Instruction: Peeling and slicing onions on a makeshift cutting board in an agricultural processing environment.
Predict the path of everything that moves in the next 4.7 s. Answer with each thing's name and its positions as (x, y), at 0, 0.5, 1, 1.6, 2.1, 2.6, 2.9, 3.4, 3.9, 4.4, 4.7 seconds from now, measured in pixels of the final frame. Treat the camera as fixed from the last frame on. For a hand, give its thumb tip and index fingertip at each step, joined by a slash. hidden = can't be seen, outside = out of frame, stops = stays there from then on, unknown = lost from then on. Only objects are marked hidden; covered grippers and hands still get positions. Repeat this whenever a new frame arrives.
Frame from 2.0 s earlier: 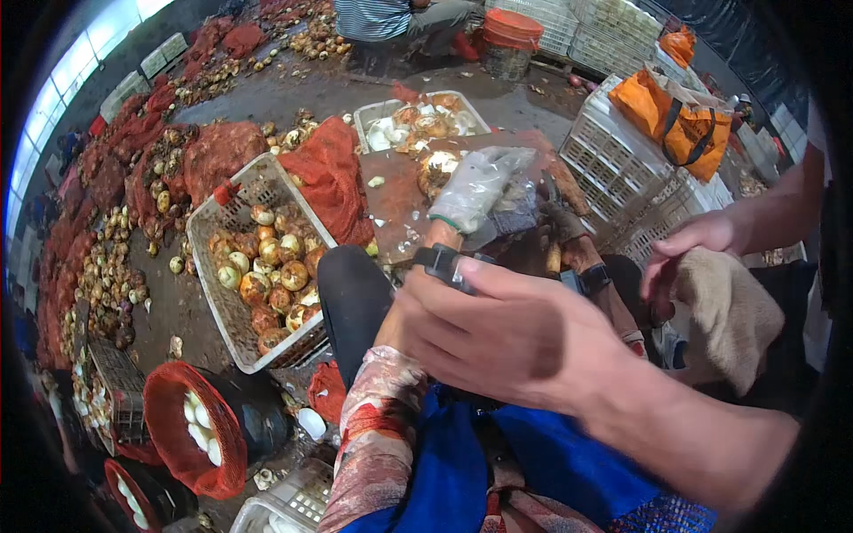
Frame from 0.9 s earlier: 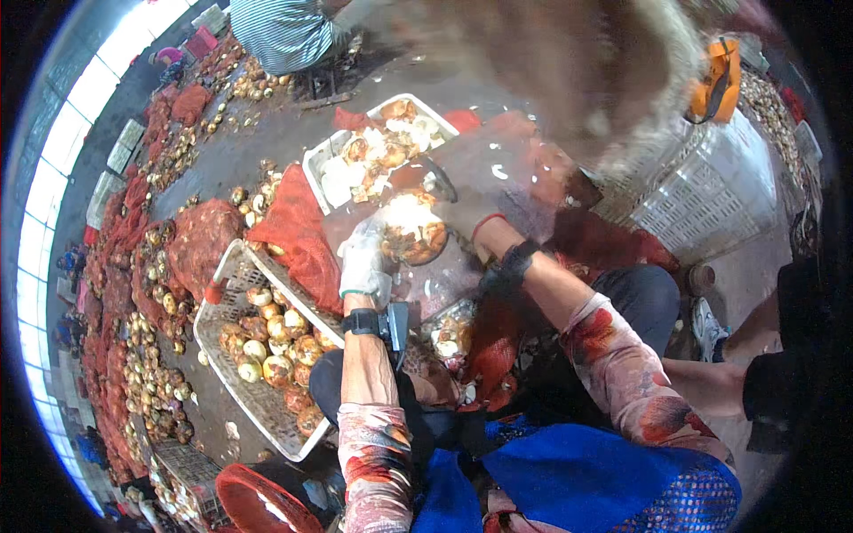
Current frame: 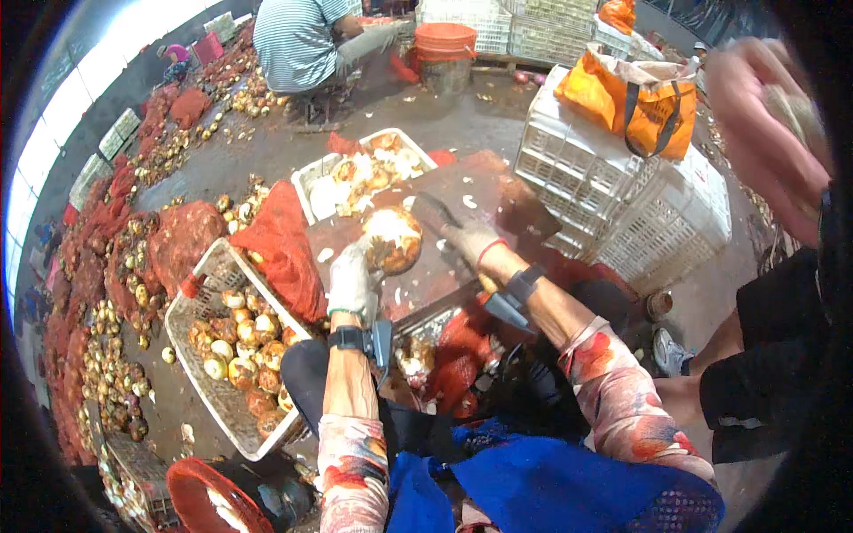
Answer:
knife with wooden handle: (444, 221) (426, 236) (436, 225) (410, 245) (415, 249) (408, 235) (411, 221) (422, 239) (417, 238) (419, 236) hidden
left hand: (376, 256)/(369, 242) (374, 249)/(376, 245) (372, 228)/(367, 218) (366, 217)/(367, 215) (393, 198)/(390, 195) (404, 190)/(399, 188) (397, 196)/(386, 191) (373, 206)/(377, 210) (379, 215)/(375, 213) (381, 223)/(377, 217) (383, 222)/(386, 219)
right hand: (437, 231)/(435, 232) (413, 255)/(424, 240) (430, 243)/(437, 236) (406, 253)/(409, 256) (414, 261)/(422, 260) (417, 258)/(422, 257) (420, 248)/(424, 238) (415, 261)/(421, 255) (419, 266)/(426, 256) (432, 260)/(430, 237) (421, 244)/(426, 232)

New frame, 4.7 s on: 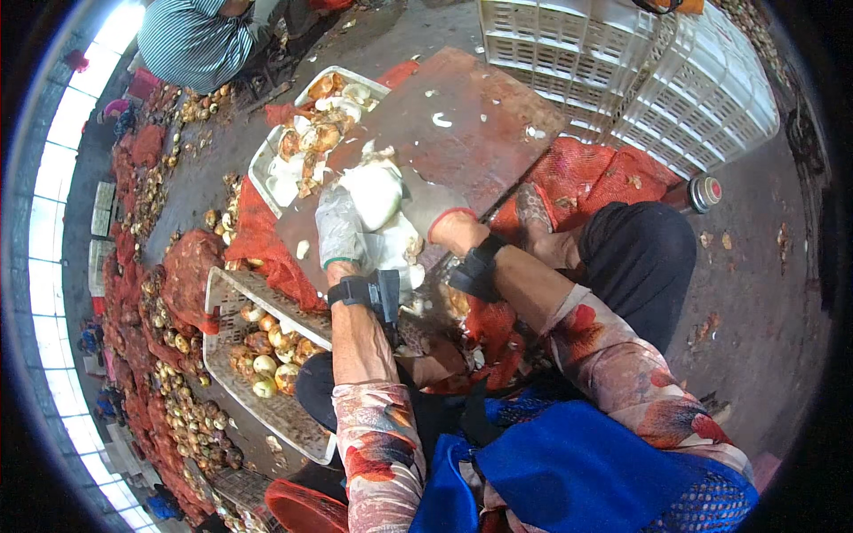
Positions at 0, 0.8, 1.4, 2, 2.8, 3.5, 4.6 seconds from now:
large onion: (372, 192) (375, 203) (371, 199) (371, 200) (378, 195) (367, 211) (368, 215)
knife with wooden handle: hidden hidden (406, 169) (398, 172) (404, 162) (380, 169) (371, 180)
left hand: (347, 188)/(352, 181) (340, 205)/(340, 188) (348, 208)/(350, 191) (338, 216)/(341, 204) (334, 179)/(364, 180) (351, 230)/(342, 201) (350, 217)/(344, 202)
right hand: (401, 196)/(405, 176) (392, 177)/(387, 168) (403, 203)/(409, 190) (393, 204)/(397, 194) (406, 190)/(406, 175) (396, 195)/(392, 177) (399, 211)/(389, 183)

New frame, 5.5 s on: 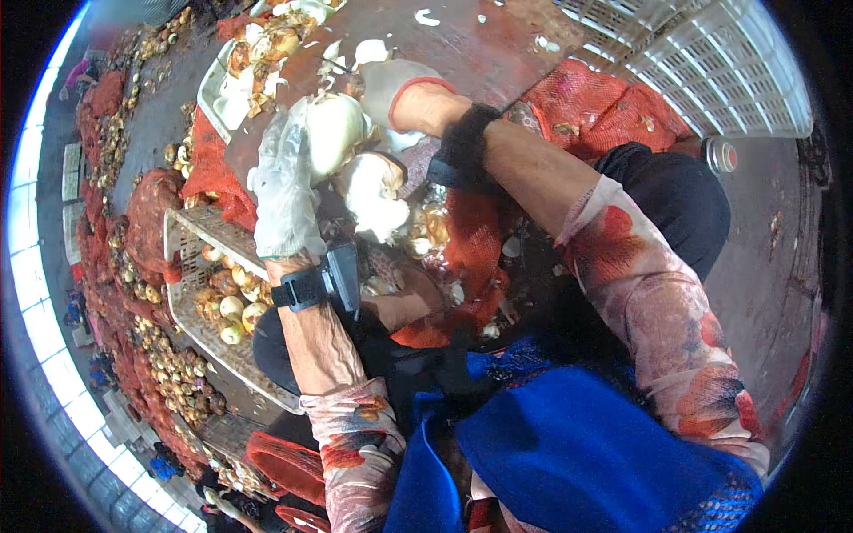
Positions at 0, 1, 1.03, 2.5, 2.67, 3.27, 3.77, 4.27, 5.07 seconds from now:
large onion: (333, 132) (338, 137) (337, 140) (289, 168) (284, 170) (281, 161) (287, 150) stops
knife with wooden handle: (350, 83) (361, 130) (360, 131) hidden hidden (332, 185) (302, 154) (325, 136) (286, 144)
left hand: (306, 163)/(303, 142) (294, 122)/(291, 100) (293, 120)/(290, 99) (255, 167)/(252, 151) (245, 174)/(258, 159) (242, 152)/(244, 134) (252, 141)/(252, 126) (243, 137)/(251, 125) (263, 141)/(249, 125)
right hand: (360, 101)/(372, 91) (395, 150)/(393, 142) (394, 147)/(392, 139) (347, 73)/(354, 62) (337, 86)/(349, 72) (320, 183)/(337, 148) (331, 197)/(349, 170) (351, 167)/(358, 145) (329, 171)/(337, 158)

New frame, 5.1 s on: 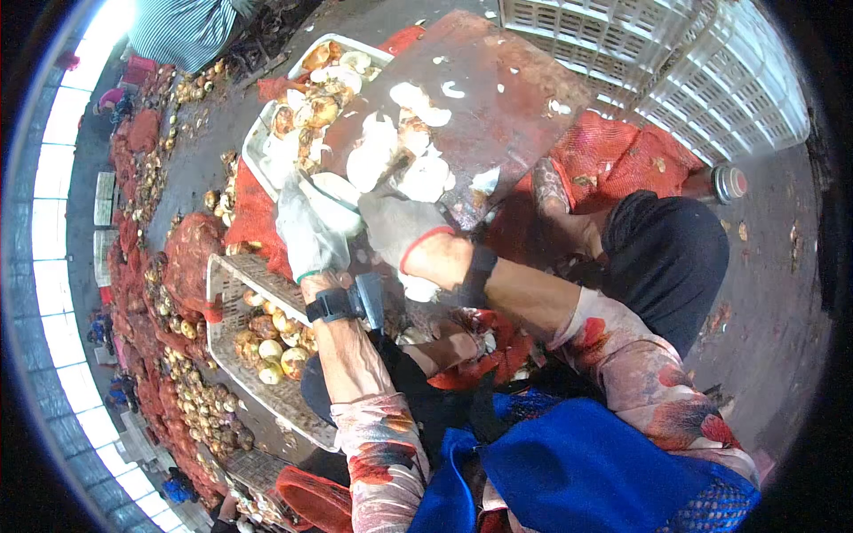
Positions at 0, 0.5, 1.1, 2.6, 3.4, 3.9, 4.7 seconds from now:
large onion: (331, 203) (327, 209) (325, 203) (336, 217) (337, 231) (336, 236) (352, 238)
knife with wooden handle: (337, 200) (372, 199) (356, 192) hidden hidden (400, 244) (380, 220)
left hand: (314, 195)/(299, 178) (284, 201)/(292, 187) (280, 183)/(301, 175) (303, 192)/(298, 193) (302, 218)/(303, 203) (295, 231)/(299, 216) (329, 241)/(310, 215)
right hand: (377, 226)/(383, 214) (377, 242)/(383, 222) (384, 226)/(392, 217) (371, 235)/(381, 219) (387, 251)/(390, 236) (413, 279)/(418, 262) (388, 263)/(395, 246)

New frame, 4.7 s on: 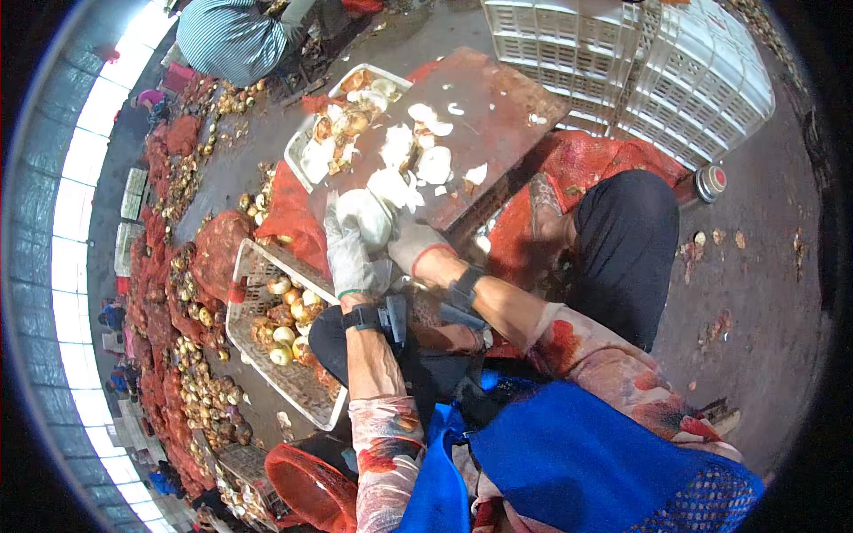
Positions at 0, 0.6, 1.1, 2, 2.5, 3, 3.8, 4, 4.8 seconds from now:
large onion: (363, 219) (366, 218) (364, 225) (330, 255) (335, 251) (339, 266) (342, 274) (350, 265) (365, 258)
knife with wooden handle: (386, 211) (401, 182) (388, 203) (370, 240) (366, 282) (386, 256) (386, 249) (381, 222) (396, 164)
left hand: (344, 217)/(331, 200) (351, 225)/(339, 210) (337, 231)/(339, 215) (285, 285)/(310, 243) (294, 283)/(320, 243) (319, 274)/(325, 240) (328, 274)/(343, 237) (287, 265)/(344, 224) (297, 268)/(345, 223)
right hand: (391, 244)/(398, 235) (395, 213)/(411, 210) (386, 238)/(393, 219) (381, 259)/(377, 211) (411, 262)/(388, 247) (410, 217)/(403, 213) (424, 228)/(416, 215) (416, 222)/(423, 208) (431, 193)/(431, 177)

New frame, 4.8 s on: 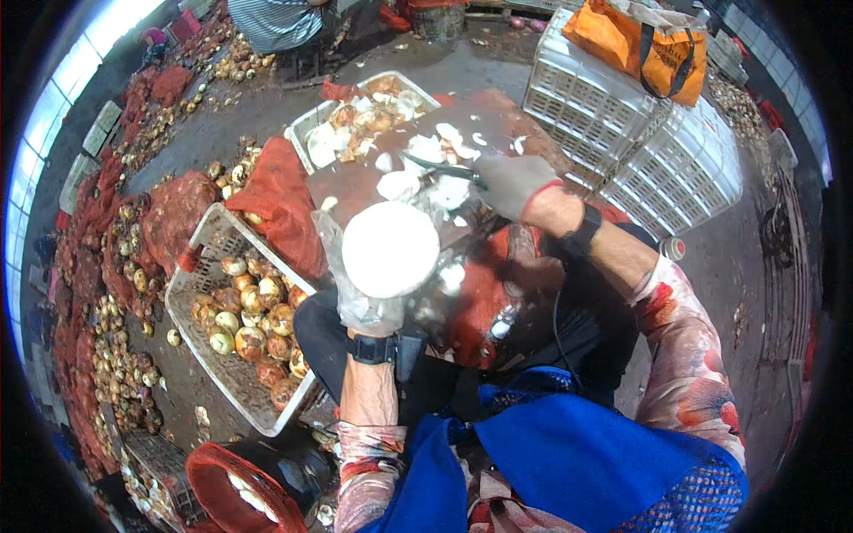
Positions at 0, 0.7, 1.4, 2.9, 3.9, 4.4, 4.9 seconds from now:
large onion: (391, 248) (377, 250) (369, 242) (399, 251) (367, 233) (362, 218) (375, 214)
knife with wooden handle: (446, 168) (455, 164) (442, 237) (453, 238) (437, 247) (424, 243) (428, 231)
left hand: (316, 237)/(374, 209) (316, 238)/(382, 208) (384, 258)/(311, 227) (336, 219)/(398, 206) (296, 233)/(348, 209) (272, 233)/(330, 186) (305, 217)/(361, 186)
right hand: (472, 203)/(473, 191) (487, 199)/(485, 185) (475, 270)/(477, 249) (484, 245)/(485, 229) (445, 277)/(444, 286) (433, 267)/(426, 246) (452, 241)/(463, 229)

